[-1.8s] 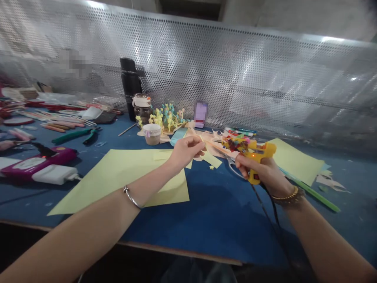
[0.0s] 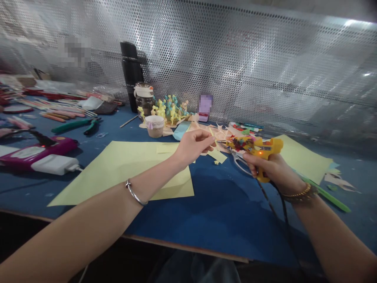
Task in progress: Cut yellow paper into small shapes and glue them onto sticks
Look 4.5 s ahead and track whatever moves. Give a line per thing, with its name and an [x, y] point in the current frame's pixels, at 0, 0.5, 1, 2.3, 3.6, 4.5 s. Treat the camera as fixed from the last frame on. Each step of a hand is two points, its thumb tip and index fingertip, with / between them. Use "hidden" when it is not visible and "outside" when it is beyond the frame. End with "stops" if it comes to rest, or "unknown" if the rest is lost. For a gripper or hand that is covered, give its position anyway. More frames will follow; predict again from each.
yellow hot glue gun: [261, 148] [261, 148] [261, 147] [263, 148] [280, 160] [304, 196]
thin yellow stick: [213, 138] [213, 138] [214, 138] [215, 138] [220, 141] [226, 145]
left hand: [216, 138]/[214, 143] [217, 138]/[214, 143] [216, 138]/[214, 142] [217, 139]/[214, 143] [221, 137]/[218, 143] [226, 142]/[223, 149]
right hand: [241, 155]/[254, 169] [241, 154]/[254, 169] [241, 155]/[254, 170] [242, 155]/[255, 169] [275, 174]/[277, 165] [228, 144]/[224, 153]

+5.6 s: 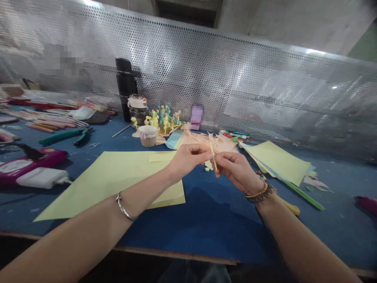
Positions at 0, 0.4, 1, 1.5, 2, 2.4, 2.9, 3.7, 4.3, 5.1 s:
yellow hot glue gun: [277, 198] [277, 198] [277, 198] [277, 198] [277, 198] [277, 198] [277, 198] [264, 189] [251, 159] [247, 162]
thin yellow stick: [213, 156] [214, 156] [214, 155] [214, 157] [211, 149] [209, 151] [211, 152] [207, 149] [204, 150] [207, 152]
left hand: [215, 155]/[212, 159] [215, 154]/[214, 160] [217, 153]/[211, 160] [218, 153]/[211, 161] [213, 150]/[210, 153] [214, 153]/[212, 151] [213, 148]/[211, 152] [211, 146]/[208, 147] [207, 146]/[204, 148] [210, 148]/[207, 150]
right hand: [214, 158]/[215, 168] [215, 159]/[216, 168] [216, 157]/[214, 166] [217, 157]/[214, 166] [217, 153]/[214, 159] [218, 152]/[216, 159] [213, 155]/[211, 166] [270, 195]/[274, 196] [239, 162]/[237, 171] [235, 166]/[243, 182]

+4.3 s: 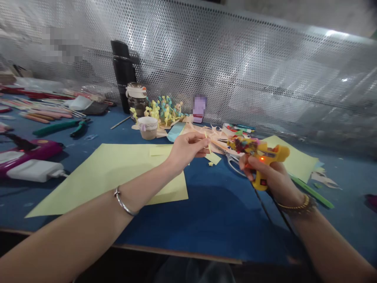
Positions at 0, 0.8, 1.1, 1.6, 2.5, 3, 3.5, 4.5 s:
yellow hot glue gun: [263, 154] [257, 156] [257, 156] [257, 156] [257, 156] [255, 158] [276, 185] [291, 191]
thin yellow stick: [208, 143] [211, 145] [211, 145] [212, 145] [212, 145] [211, 143] [216, 143] [220, 146]
left hand: [212, 139]/[208, 141] [215, 141]/[211, 143] [215, 142]/[212, 143] [216, 142]/[212, 143] [217, 142]/[212, 143] [216, 141]/[211, 141] [219, 138]/[216, 143] [222, 141]/[217, 146]
right hand: [247, 157]/[243, 167] [242, 161]/[249, 178] [242, 161]/[249, 177] [242, 161]/[250, 178] [242, 161]/[251, 179] [239, 164]/[247, 174] [279, 191]/[283, 183] [222, 159]/[225, 148]

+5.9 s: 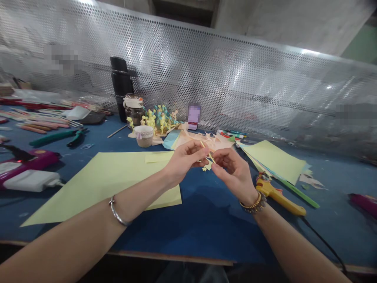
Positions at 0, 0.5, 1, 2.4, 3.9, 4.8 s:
left hand: [212, 150]/[206, 153] [209, 149]/[208, 148] [210, 150]/[210, 146] [210, 150]/[208, 148] [212, 157]/[207, 158] [211, 159]/[207, 160]
right hand: [212, 165]/[213, 158] [215, 160]/[216, 158] [219, 158]/[215, 156] [220, 155]/[218, 154] [217, 159]/[216, 160] [216, 159]/[216, 161]

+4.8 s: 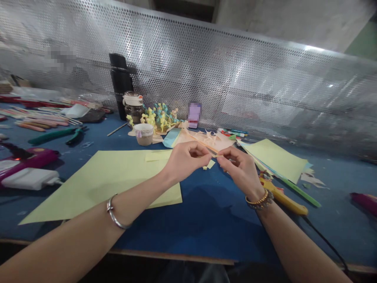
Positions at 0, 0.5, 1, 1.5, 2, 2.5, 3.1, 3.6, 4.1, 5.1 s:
thin yellow stick: [214, 156] [214, 157] [209, 165] [213, 171] [213, 173] [213, 174] [214, 174] [215, 175] [214, 177] [214, 165]
left hand: [212, 157]/[208, 158] [213, 156]/[210, 159] [214, 160]/[212, 163] [216, 165]/[215, 170] [217, 166]/[215, 170] [217, 168]/[215, 171] [217, 167]/[217, 171] [217, 170]/[216, 173] [218, 171]/[215, 174] [216, 161]/[215, 168]
right hand: [217, 158]/[217, 159] [218, 156]/[217, 160] [217, 156]/[217, 162] [216, 160]/[215, 164] [216, 162]/[215, 166] [215, 164]/[215, 168] [218, 163]/[216, 167] [216, 164]/[216, 168] [216, 165]/[215, 169] [221, 157]/[219, 160]

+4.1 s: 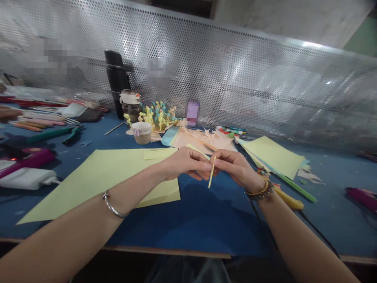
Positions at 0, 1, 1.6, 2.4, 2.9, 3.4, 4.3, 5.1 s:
thin yellow stick: [211, 174] [211, 163] [214, 149] [217, 149] [210, 155] [194, 140] [192, 149] [191, 144]
small yellow paper strip: [210, 160] [210, 160] [210, 160] [210, 160] [210, 160] [210, 160] [201, 154] [208, 138]
left hand: [214, 168]/[212, 171] [212, 158]/[212, 165] [211, 155]/[211, 159] [215, 154]/[214, 157] [211, 160]/[208, 163] [196, 142]/[195, 145] [195, 154]/[193, 156] [196, 147]/[191, 148]
right hand: [213, 162]/[212, 166] [218, 154]/[216, 157] [227, 141]/[217, 144] [223, 144]/[218, 146] [216, 149]/[212, 148] [220, 144]/[221, 149] [210, 157]/[210, 153] [213, 151]/[215, 152]

